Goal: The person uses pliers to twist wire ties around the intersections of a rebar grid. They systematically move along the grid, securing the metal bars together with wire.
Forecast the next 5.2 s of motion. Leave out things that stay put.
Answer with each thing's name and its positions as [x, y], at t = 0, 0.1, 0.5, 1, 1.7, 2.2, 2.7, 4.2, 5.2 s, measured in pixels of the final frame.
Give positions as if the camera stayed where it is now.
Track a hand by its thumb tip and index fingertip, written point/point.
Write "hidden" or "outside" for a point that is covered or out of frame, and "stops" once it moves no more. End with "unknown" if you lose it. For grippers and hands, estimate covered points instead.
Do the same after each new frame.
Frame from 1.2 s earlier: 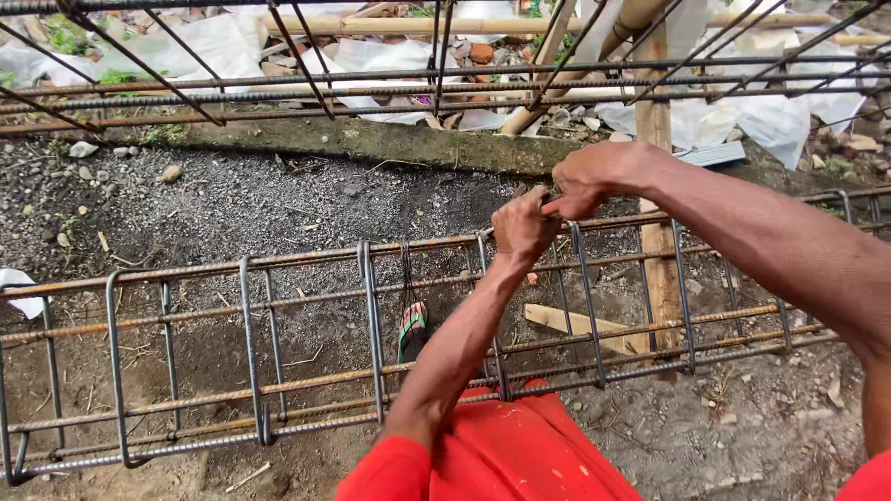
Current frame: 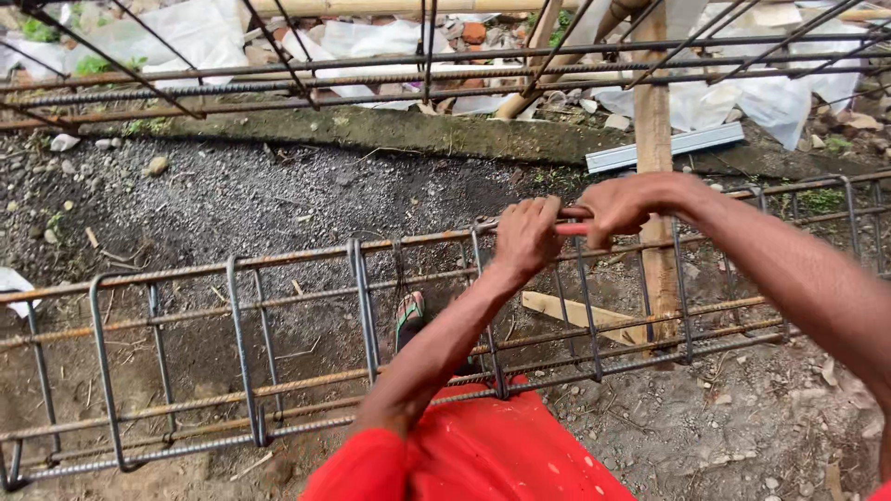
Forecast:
metal pliers with red and yellow handles: [557, 220] [558, 214] [560, 209] [555, 208] [556, 202] [558, 298] [474, 418] [510, 409] [515, 319]
left hand: [556, 233]/[554, 216] [551, 221]/[555, 214] [562, 229]/[559, 207] [566, 214]/[554, 182] [581, 200]/[555, 198] [551, 316]/[564, 300] [454, 423]/[454, 434] [401, 295]/[409, 316] [454, 326]/[452, 351]
right hand: [606, 249]/[602, 239] [599, 235]/[594, 228] [599, 229]/[594, 219] [579, 193]/[575, 169] [587, 197]/[584, 185] [591, 292]/[581, 279] [514, 429]/[498, 397] [527, 449]/[523, 411] [524, 352]/[538, 342]

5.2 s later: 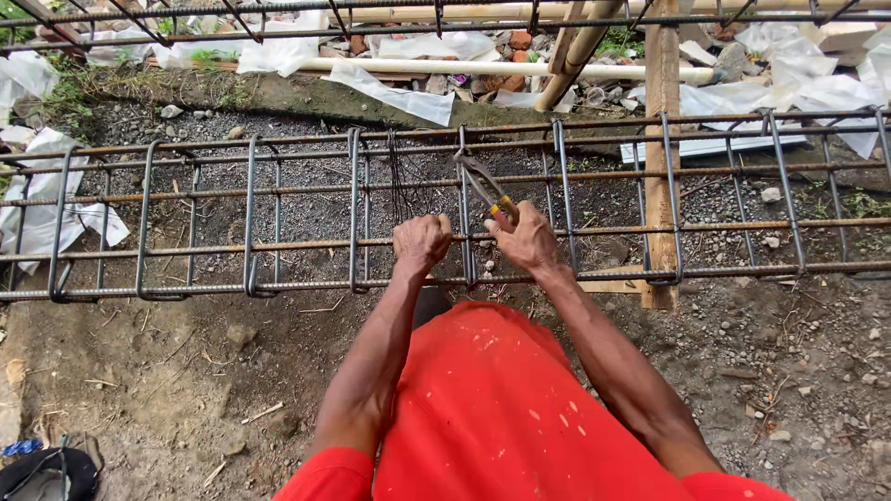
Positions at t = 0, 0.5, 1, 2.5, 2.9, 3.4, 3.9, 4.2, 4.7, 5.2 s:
metal pliers with red and yellow handles: [487, 189] [503, 189] [489, 198] [486, 201] [486, 201] [485, 202] [480, 205] [482, 206] [473, 211] [470, 210]
left hand: [439, 216]/[436, 240] [444, 231]/[434, 246] [445, 228]/[436, 242] [446, 225]/[442, 235] [447, 224]/[443, 234] [446, 224]/[441, 233] [449, 228]/[437, 238] [458, 230]/[440, 249] [442, 212]/[438, 230] [443, 215]/[437, 232]
right hand: [493, 220]/[510, 220] [498, 220]/[513, 221] [490, 225]/[509, 229] [483, 225]/[505, 230] [483, 226]/[505, 230] [482, 227]/[504, 231] [482, 231]/[504, 231] [486, 229]/[504, 230] [476, 230]/[496, 227] [477, 231]/[497, 226]

